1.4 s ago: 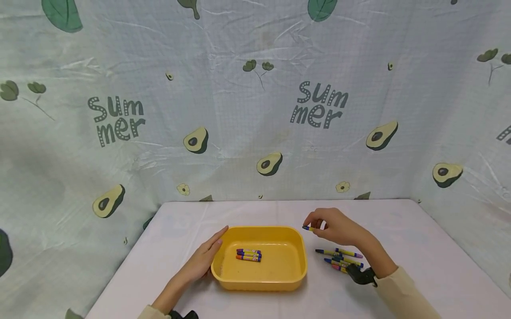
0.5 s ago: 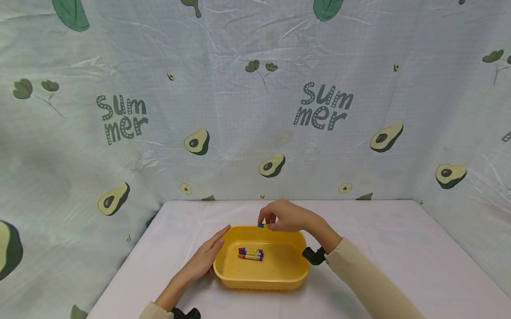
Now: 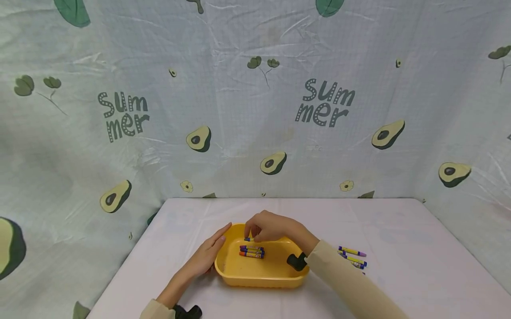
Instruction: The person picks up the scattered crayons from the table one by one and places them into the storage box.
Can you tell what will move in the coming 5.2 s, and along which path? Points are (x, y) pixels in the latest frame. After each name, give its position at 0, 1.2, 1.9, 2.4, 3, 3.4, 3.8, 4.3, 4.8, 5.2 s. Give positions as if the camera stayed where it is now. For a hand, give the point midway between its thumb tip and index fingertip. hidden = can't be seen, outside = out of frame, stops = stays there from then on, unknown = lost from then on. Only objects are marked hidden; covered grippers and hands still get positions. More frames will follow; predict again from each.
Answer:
blue crayon with yellow wrapper: (255, 239) (254, 258) stops
right hand: (247, 241) (246, 256) (250, 251) (276, 235) (325, 236) (346, 246) (348, 248) stops

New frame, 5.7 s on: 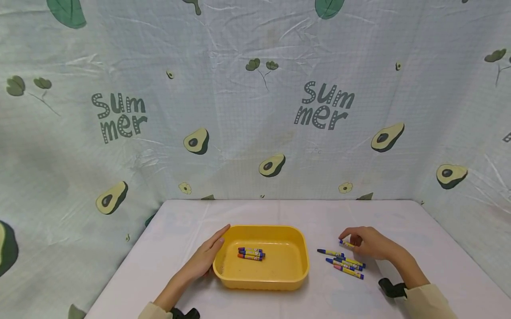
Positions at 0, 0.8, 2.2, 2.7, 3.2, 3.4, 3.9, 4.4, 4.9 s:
light purple crayon with yellow wrapper: (350, 245) (344, 241) (288, 229) (258, 234) (250, 245) (251, 248) (250, 251) (251, 252) (254, 252)
right hand: (342, 246) (336, 241) (282, 229) (254, 235) (244, 246) (244, 248) (244, 251) (246, 248) (260, 238)

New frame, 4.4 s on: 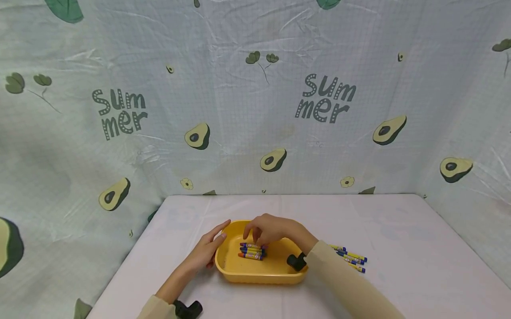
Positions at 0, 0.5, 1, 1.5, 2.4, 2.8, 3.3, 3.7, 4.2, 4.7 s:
right hand: (248, 243) (262, 233) (301, 227) (324, 235) (322, 246) (322, 247) (322, 248) (322, 247) stops

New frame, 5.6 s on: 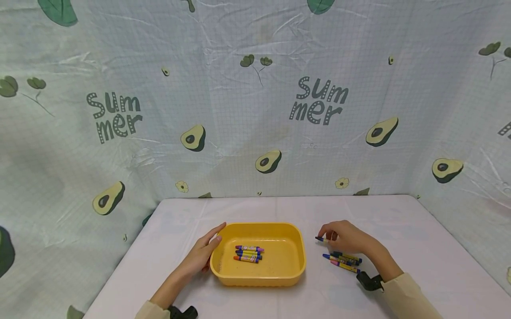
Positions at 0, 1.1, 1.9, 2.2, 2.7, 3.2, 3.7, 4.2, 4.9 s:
black crayon with yellow wrapper: (326, 241) (324, 235) (304, 221) (289, 219) (256, 233) (249, 247) stops
right hand: (319, 242) (317, 236) (298, 221) (282, 221) (250, 234) (244, 247) (243, 248) (244, 245) (285, 238)

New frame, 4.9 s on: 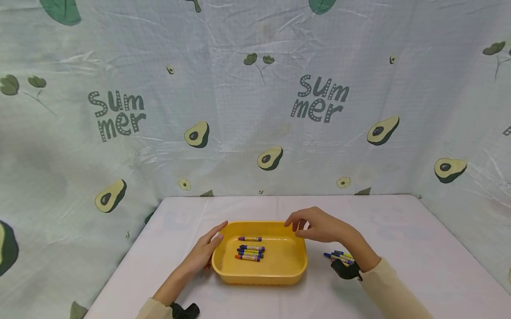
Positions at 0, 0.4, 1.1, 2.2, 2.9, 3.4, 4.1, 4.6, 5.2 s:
gray crayon with yellow wrapper: (347, 255) (347, 255) (347, 255) (345, 248) (344, 249) (344, 248) (343, 243) (343, 238) (342, 235)
right hand: (286, 232) (312, 236) (330, 242) (337, 247) (338, 251) (338, 250) (337, 245) (338, 240) (336, 237)

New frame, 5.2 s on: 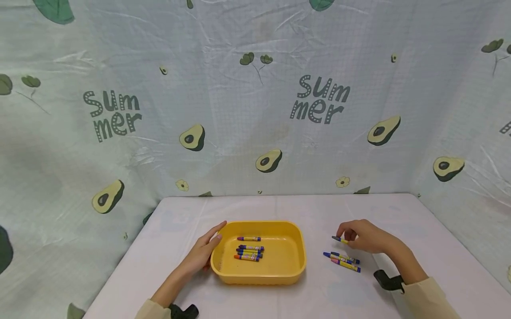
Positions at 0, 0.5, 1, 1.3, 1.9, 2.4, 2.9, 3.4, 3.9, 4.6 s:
gray crayon with yellow wrapper: (343, 241) (339, 240) (325, 231) (310, 226) (279, 225) (260, 233) (251, 243) (250, 246) stops
right hand: (338, 243) (333, 242) (319, 234) (306, 228) (276, 227) (256, 233) (245, 244) (245, 246) (246, 246) (253, 239)

